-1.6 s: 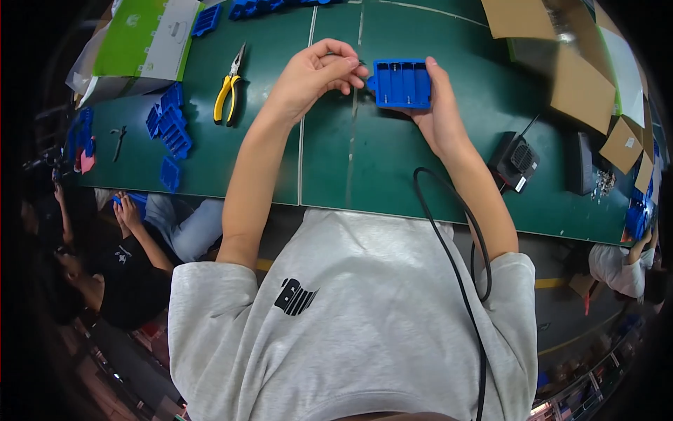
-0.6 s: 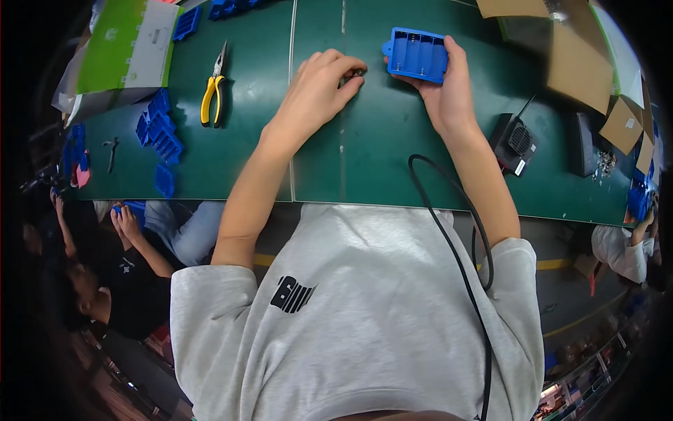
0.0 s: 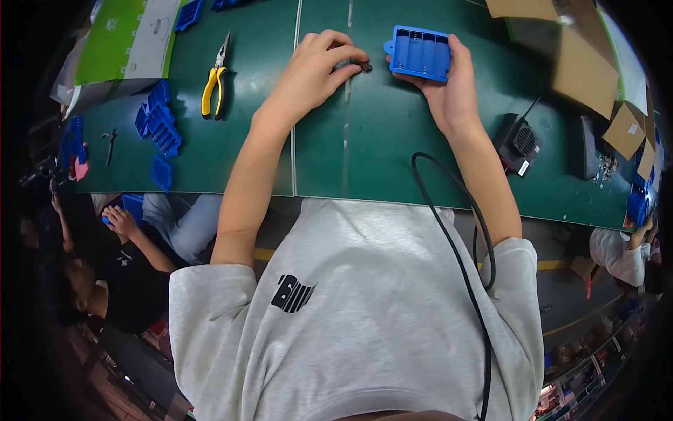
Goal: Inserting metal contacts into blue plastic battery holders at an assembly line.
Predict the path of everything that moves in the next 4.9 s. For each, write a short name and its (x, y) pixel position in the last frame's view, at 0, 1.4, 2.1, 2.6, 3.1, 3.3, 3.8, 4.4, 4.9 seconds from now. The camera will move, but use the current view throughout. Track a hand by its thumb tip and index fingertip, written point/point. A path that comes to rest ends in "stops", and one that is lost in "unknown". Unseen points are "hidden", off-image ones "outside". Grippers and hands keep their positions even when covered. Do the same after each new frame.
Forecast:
blue battery holder: (421, 54) (386, 79) (399, 79) (170, 106) (178, 154) stops
small metal contact: (366, 66) (379, 55) hidden hidden hidden hidden hidden hidden hidden
left hand: (355, 64)/(362, 53) (379, 55)/(385, 51) (384, 66)/(387, 51) (160, 108)/(160, 102) (169, 176)/(167, 177) (178, 195)/(169, 198) (192, 161)/(185, 160) (180, 183)/(173, 182) (180, 183)/(173, 181)
right hand: (453, 39)/(413, 35) (405, 52)/(376, 61) (395, 67)/(395, 57) (632, 143)/(620, 115) (636, 108)/(638, 108) (617, 88)/(618, 91) (643, 117)/(647, 118) (617, 72)/(610, 63) (618, 95)/(611, 88)

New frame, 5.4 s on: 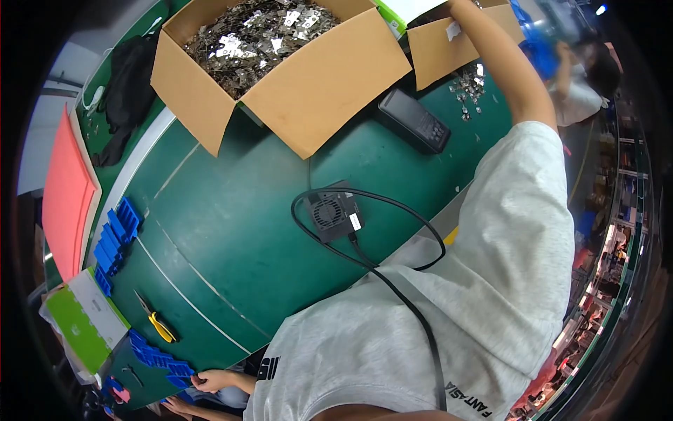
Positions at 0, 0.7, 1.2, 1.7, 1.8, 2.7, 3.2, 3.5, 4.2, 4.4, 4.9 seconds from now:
blue battery holder: (102, 281) (102, 281) (102, 281) (102, 281) (102, 281) (102, 281) (102, 281) (104, 280) (182, 295) (191, 291) (188, 318)
handful of metal contacts: hidden hidden hidden hidden hidden hidden (212, 251) (214, 253) (199, 241) (201, 241) (203, 254)
small metal contact: hidden hidden hidden hidden hidden hidden hidden hidden (195, 242) (197, 241) (199, 258)
left hand: (197, 376)/(192, 375) (199, 373)/(194, 373) (204, 372)/(197, 374) (207, 370)/(199, 372) (205, 366)/(196, 367) (119, 275)/(113, 274) (114, 277)/(109, 279) (111, 280)/(107, 281) (167, 287)/(162, 278) (190, 280)/(187, 268) (189, 265)/(187, 254)
right hand: (444, 7)/(436, 7) outside outside (274, 31)/(296, 26) (285, 27)/(303, 28) (181, 185)/(207, 199) (194, 237)/(205, 250) (195, 238)/(209, 252) (197, 230)/(209, 246) (201, 233)/(209, 247) (201, 255)/(204, 252)

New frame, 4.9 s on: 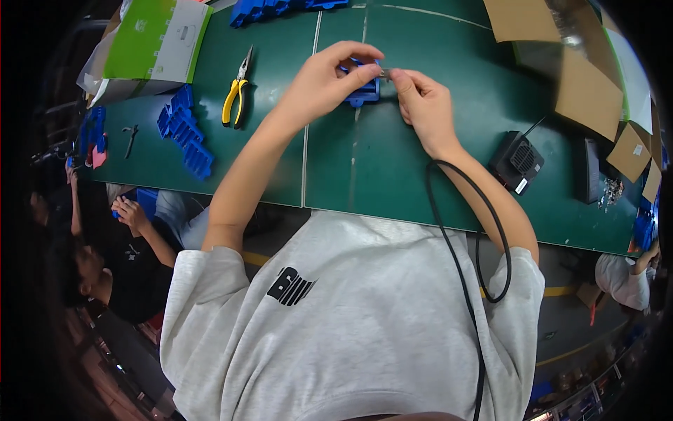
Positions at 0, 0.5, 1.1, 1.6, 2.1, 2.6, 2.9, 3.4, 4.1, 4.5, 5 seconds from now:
blue battery holder: (362, 84) (362, 84) (362, 84) (383, 66) (386, 84) (383, 90) (382, 89) (385, 84) (383, 86) (384, 91) (416, 56)
handful of metal contacts: (391, 76) hidden hidden hidden hidden hidden hidden hidden hidden hidden (414, 84)
small metal contact: (385, 74) (383, 84) (355, 51) (348, 58) (373, 59) (376, 77) (377, 75) hidden hidden hidden hidden
left hand: (375, 66)/(376, 61) (381, 82)/(383, 78) (345, 51)/(348, 49) (340, 59)/(343, 61) (357, 56)/(359, 51) (372, 73)/(373, 69) (369, 66)/(375, 64) (381, 82)/(386, 70) (383, 90)/(386, 75) (379, 84)/(381, 76) (393, 102)/(395, 90)
right hand: (396, 73)/(386, 77) (394, 76)/(386, 75) (402, 73)/(388, 96) (401, 68)/(404, 89) (401, 78)/(415, 94) (396, 85)/(412, 99) (395, 89)/(411, 102) (388, 94)/(397, 91) (392, 97)/(404, 95) (388, 87)/(394, 91) (438, 56)/(408, 68)

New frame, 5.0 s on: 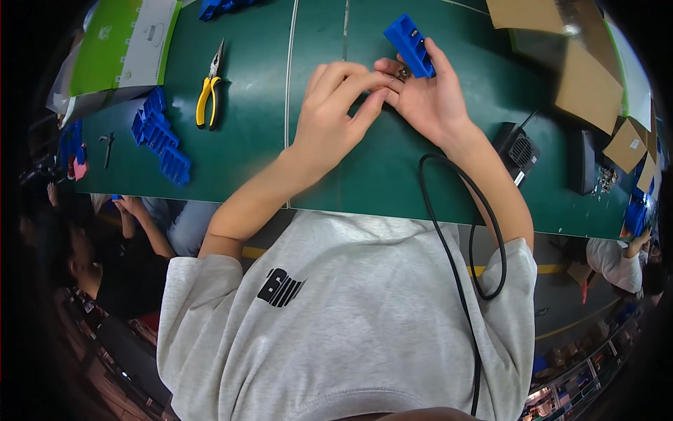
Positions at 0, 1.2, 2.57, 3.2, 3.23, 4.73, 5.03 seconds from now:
blue battery holder: (410, 46) (405, 51) (414, 60) (424, 57) (422, 56) (363, 107) (367, 100)
small metal contact: hidden (365, 63) (374, 90) (386, 80) (383, 81) (374, 81) (378, 78)
left hand: (380, 93)/(382, 81) (362, 71)/(358, 59) (367, 87)/(367, 78) (377, 81)/(382, 78) (374, 80)/(379, 77) (370, 74)/(367, 68) (369, 78)/(365, 72)
right hand: (430, 42)/(396, 55) (430, 42)/(381, 52) (434, 41)/(411, 65) (434, 43)/(407, 49) (432, 44)/(405, 51) (368, 88)/(362, 101) (382, 82)/(369, 85)

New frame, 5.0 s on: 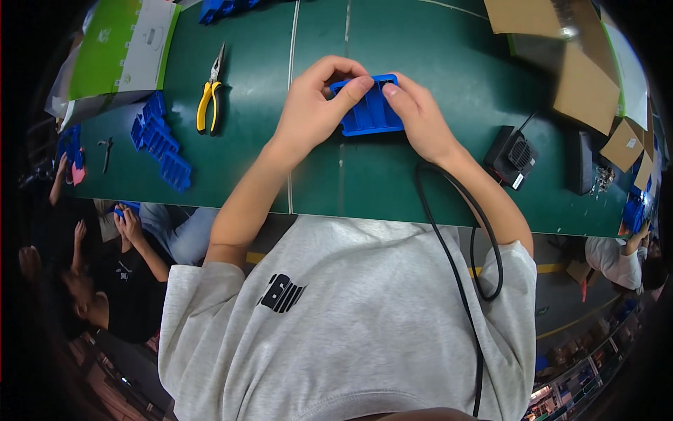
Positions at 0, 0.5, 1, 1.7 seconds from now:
blue battery holder: (368, 105) (371, 111) (412, 63) (390, 71)
left hand: (370, 83)/(365, 77) (372, 92)/(368, 83) (338, 63)/(342, 52) (375, 91)/(374, 79)
right hand: (383, 87)/(369, 90) (387, 87)/(380, 98) (421, 58)/(389, 73) (410, 64)/(374, 65)

